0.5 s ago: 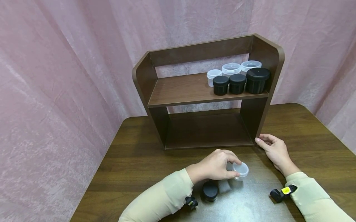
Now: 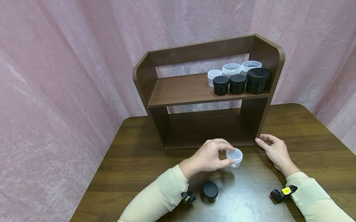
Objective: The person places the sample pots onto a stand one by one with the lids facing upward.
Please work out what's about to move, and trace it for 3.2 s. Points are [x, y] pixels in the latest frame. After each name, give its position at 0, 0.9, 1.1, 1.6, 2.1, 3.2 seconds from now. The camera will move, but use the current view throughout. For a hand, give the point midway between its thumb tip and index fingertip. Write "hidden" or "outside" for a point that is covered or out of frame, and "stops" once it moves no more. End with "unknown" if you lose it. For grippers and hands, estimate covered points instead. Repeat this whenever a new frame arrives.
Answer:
small translucent white sample pot: [234, 157] [223, 144] [221, 142] [212, 126] [203, 102] [201, 80]
left hand: [232, 156] [221, 142] [219, 140] [209, 124] [200, 98] [199, 76]

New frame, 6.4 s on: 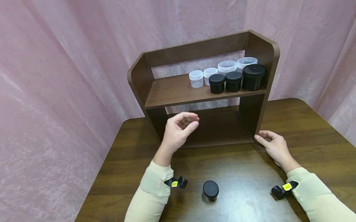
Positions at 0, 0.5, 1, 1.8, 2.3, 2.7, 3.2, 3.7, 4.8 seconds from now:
small black sample pot: [210, 191] [210, 191] [211, 191] [212, 187] [211, 181] [206, 169] [205, 164] [205, 165] [202, 157]
left hand: [196, 121] [212, 157] [211, 183] [211, 184] [209, 177] [205, 167] [204, 162] [205, 164] [201, 157]

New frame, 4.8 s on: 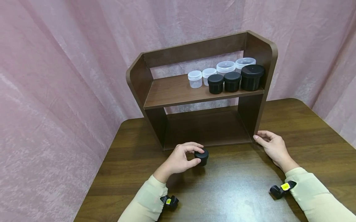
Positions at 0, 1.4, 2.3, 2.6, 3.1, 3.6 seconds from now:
small black sample pot: [201, 157] [192, 145] [185, 122] [187, 111] [190, 95] [197, 86]
left hand: [200, 157] [189, 144] [182, 122] [184, 111] [187, 93] [196, 83]

